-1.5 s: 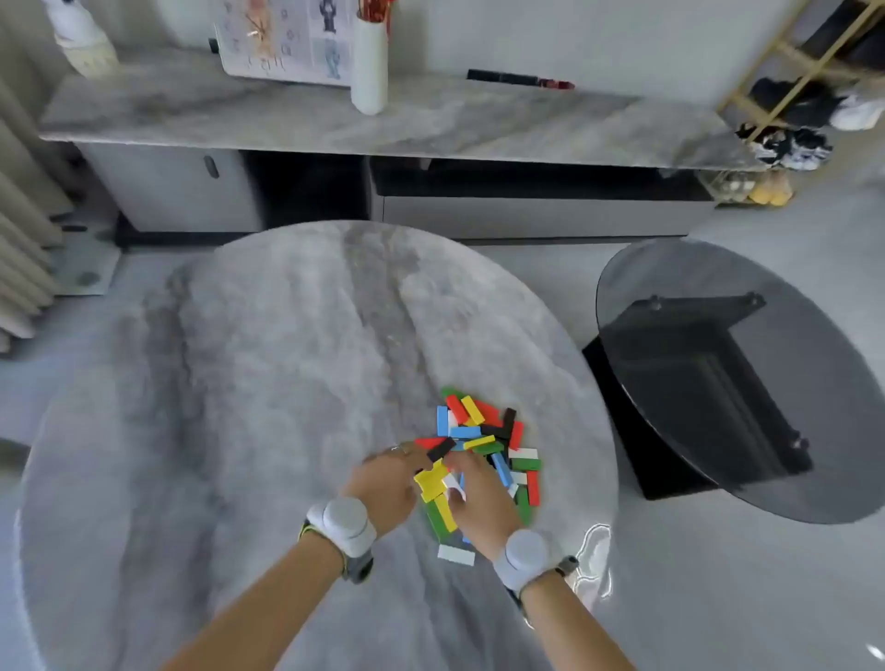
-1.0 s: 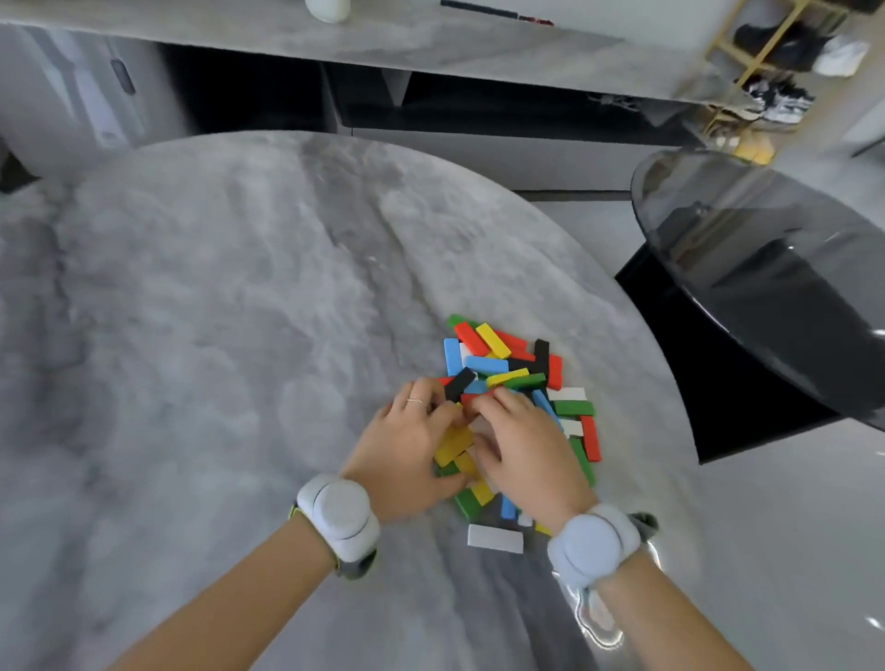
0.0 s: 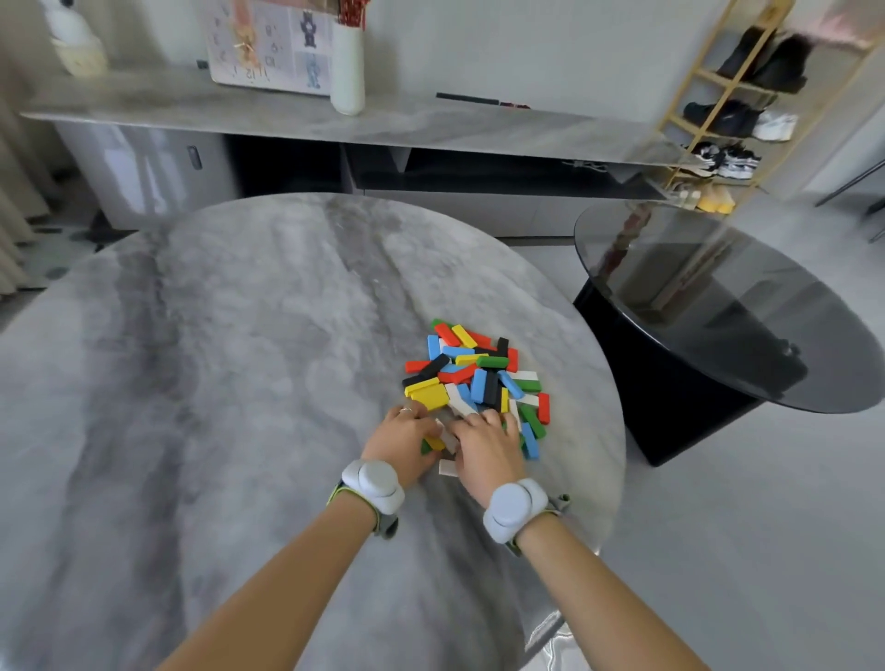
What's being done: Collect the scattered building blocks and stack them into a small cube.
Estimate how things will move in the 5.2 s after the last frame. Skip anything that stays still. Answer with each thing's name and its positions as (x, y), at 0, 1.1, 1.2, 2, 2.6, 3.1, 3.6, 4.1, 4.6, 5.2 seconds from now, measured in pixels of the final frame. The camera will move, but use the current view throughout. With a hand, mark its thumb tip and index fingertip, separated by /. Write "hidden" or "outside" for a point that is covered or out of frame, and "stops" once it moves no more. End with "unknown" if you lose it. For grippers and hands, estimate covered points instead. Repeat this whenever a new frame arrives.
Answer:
green, yellow and white blocks: (437, 441) (340, 550) (341, 549) (343, 555) (340, 567) stops
white, blue and green blocks: hidden (471, 456) (471, 456) (471, 456) (471, 456) (473, 457) (472, 449) (442, 465) (441, 479) (436, 474)
left hand: (440, 448)/(444, 428) (340, 550)/(345, 493) (343, 546)/(345, 494) (355, 540)/(342, 494) (344, 557)/(343, 456) (454, 489)/(460, 459) (450, 476)/(450, 470) (433, 472)/(426, 458) (441, 495)/(428, 440) (446, 493)/(433, 449)
right hand: (461, 439)/(448, 428) (344, 564)/(352, 497) (344, 558)/(351, 498) (355, 551)/(360, 490) (358, 567)/(356, 456) (478, 465)/(467, 427) (468, 452)/(467, 426) (443, 478)/(424, 429) (451, 476)/(428, 414) (460, 487)/(437, 412)

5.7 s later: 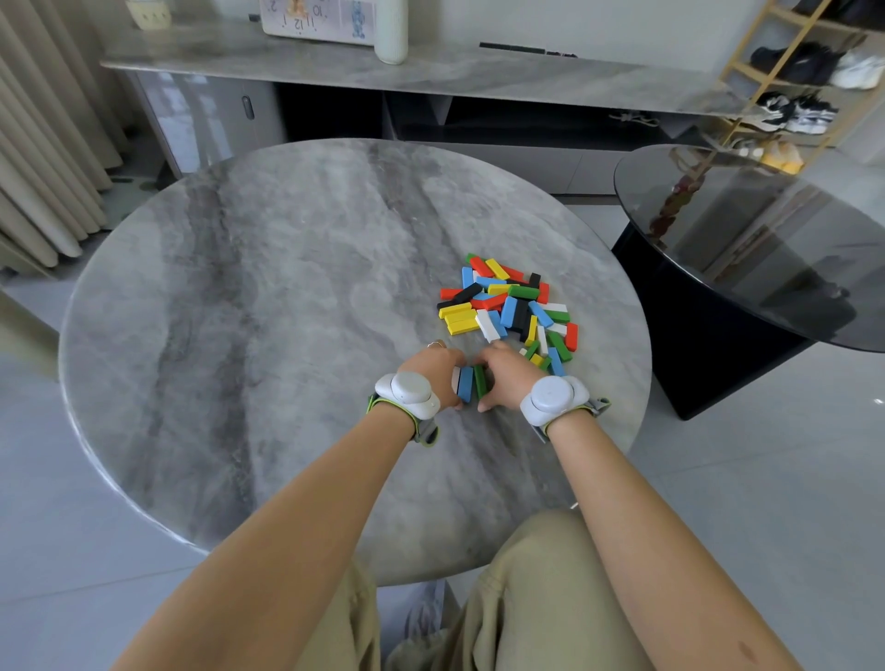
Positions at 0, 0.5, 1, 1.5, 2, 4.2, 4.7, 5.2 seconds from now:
white, blue and green blocks: (467, 382) (468, 384) (469, 386) (470, 386) (463, 382) (391, 407) stops
left hand: (463, 404)/(464, 365) (466, 402)/(463, 366) (467, 402)/(465, 366) (468, 411)/(465, 350) (388, 387)/(384, 332) (355, 422)/(357, 414) (376, 446)/(369, 394) (373, 439)/(368, 398)
right hand: (476, 409)/(479, 363) (472, 419)/(477, 361) (474, 410)/(477, 368) (472, 417)/(474, 351) (445, 368)/(488, 405) (423, 419)/(420, 382) (406, 439)/(404, 387) (403, 436)/(402, 389)

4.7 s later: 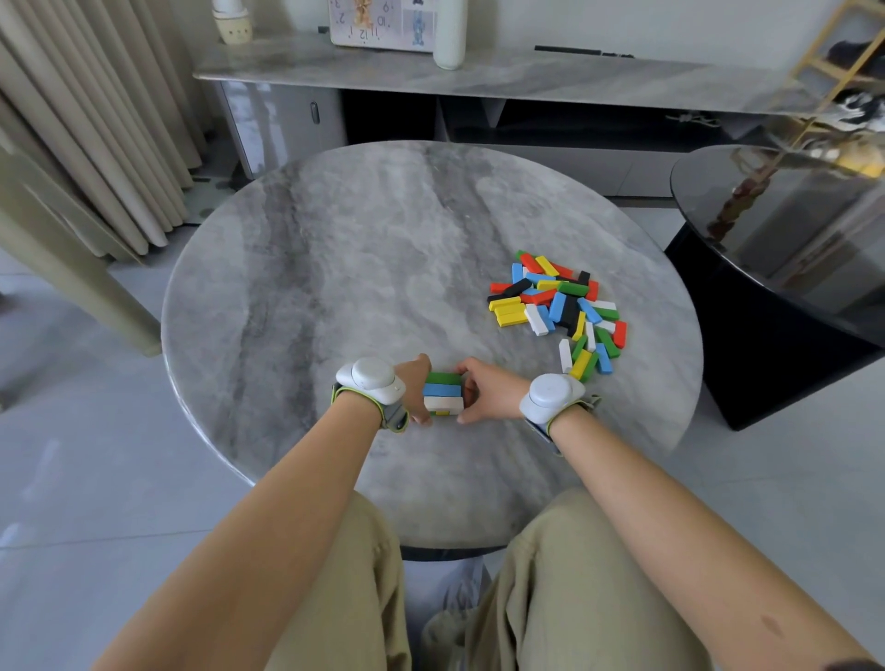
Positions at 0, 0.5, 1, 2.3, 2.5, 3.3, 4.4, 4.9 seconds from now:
white, green and yellow blocks: (577, 360) (577, 360) (577, 360) (577, 360) (577, 360) (519, 375) stops
left hand: (429, 422)/(423, 376) (426, 417)/(421, 379) (423, 416)/(418, 379) (424, 425)/(423, 367) (395, 380)/(402, 322) (488, 367)/(511, 341) (518, 387)/(526, 349) (517, 386)/(514, 349)
right hand: (456, 418)/(455, 372) (453, 416)/(453, 373) (452, 416)/(449, 375) (445, 423)/(444, 363) (497, 382)/(496, 332) (508, 390)/(494, 350) (519, 386)/(519, 347) (517, 385)/(517, 351)

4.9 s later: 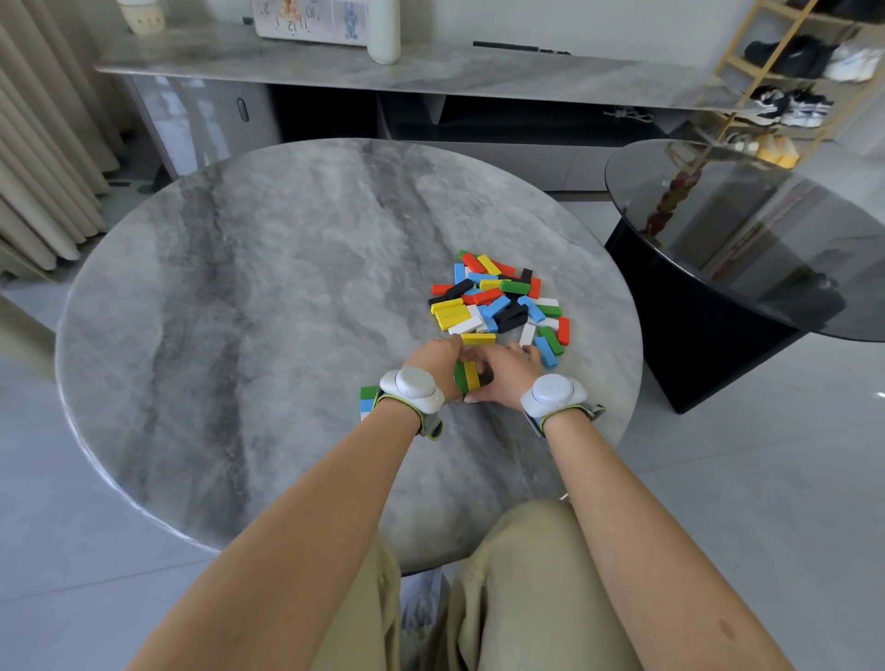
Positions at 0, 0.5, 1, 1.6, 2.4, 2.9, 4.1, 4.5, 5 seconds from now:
white, green and yellow blocks: (465, 376) (403, 362) (386, 400) stops
left hand: (460, 392)/(456, 354) (400, 379)/(399, 333) (386, 420)/(384, 374) (376, 435)/(381, 356) (386, 422)/(390, 364) (383, 426)/(386, 348) (379, 476)/(353, 378) (379, 478)/(349, 380) (370, 481)/(352, 373)
right hand: (460, 392)/(460, 355) (402, 383)/(403, 340) (386, 425)/(386, 378) (390, 434)/(390, 366) (388, 425)/(388, 378) (383, 426)/(382, 375) (379, 472)/(413, 374) (375, 476)/(411, 372) (388, 469)/(411, 368)

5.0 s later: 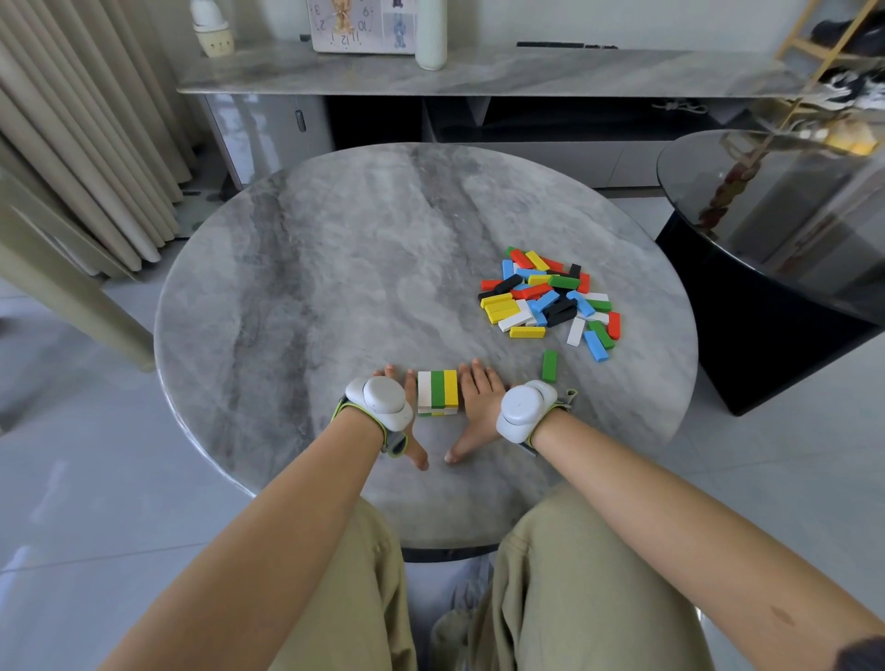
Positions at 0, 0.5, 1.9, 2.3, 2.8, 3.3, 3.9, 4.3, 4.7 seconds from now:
green, yellow and white blocks: (527, 332) (527, 332) (520, 350) (531, 353) (520, 346) (533, 343) (530, 371) (529, 371) (520, 365)
left hand: (427, 462)/(409, 361) (431, 461)/(411, 363) (496, 367)/(492, 316) (498, 360)/(505, 331) (522, 381)/(524, 356) (517, 366)/(526, 357) (522, 380)/(516, 348) (521, 384)/(511, 346) (506, 375)/(506, 319)
right hand: (444, 451)/(464, 358) (443, 449)/(460, 358) (526, 368)/(508, 328) (526, 364)/(544, 334) (553, 334)/(541, 316) (543, 350)/(545, 342) (537, 369)/(539, 367) (545, 375)/(543, 376) (506, 366)/(539, 372)

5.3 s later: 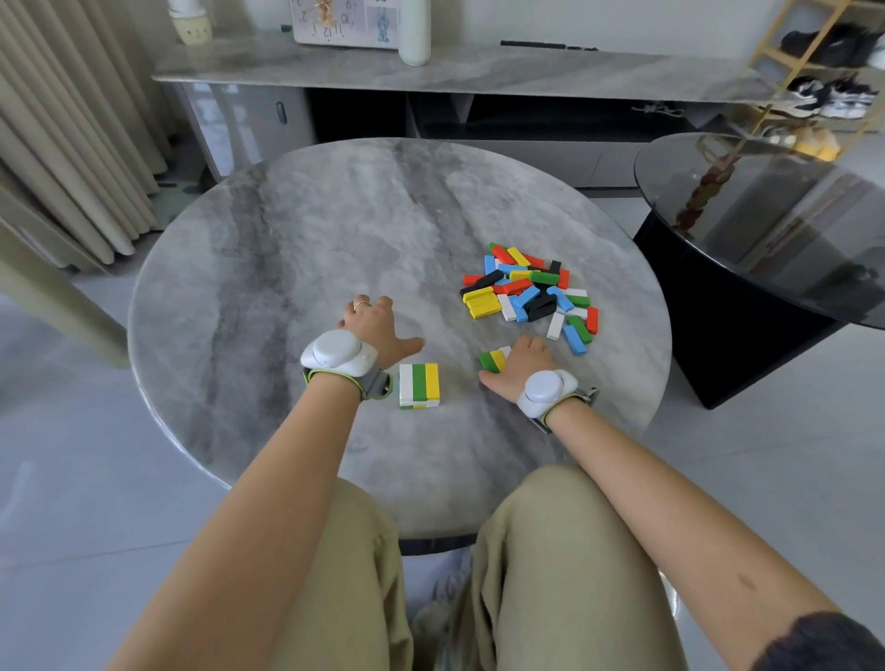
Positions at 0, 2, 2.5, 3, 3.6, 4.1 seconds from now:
green, yellow and white blocks: (496, 360) (421, 377) stops
left hand: (421, 336)/(384, 301) (395, 355)/(399, 361) (401, 347)/(402, 364) (405, 348)/(404, 364) (412, 409)/(411, 344) (418, 409)/(411, 358)
right hand: (481, 368)/(524, 342) (454, 335)/(425, 349) (442, 338)/(411, 366) (436, 335)/(403, 366) (433, 396)/(433, 331) (421, 410)/(421, 360)

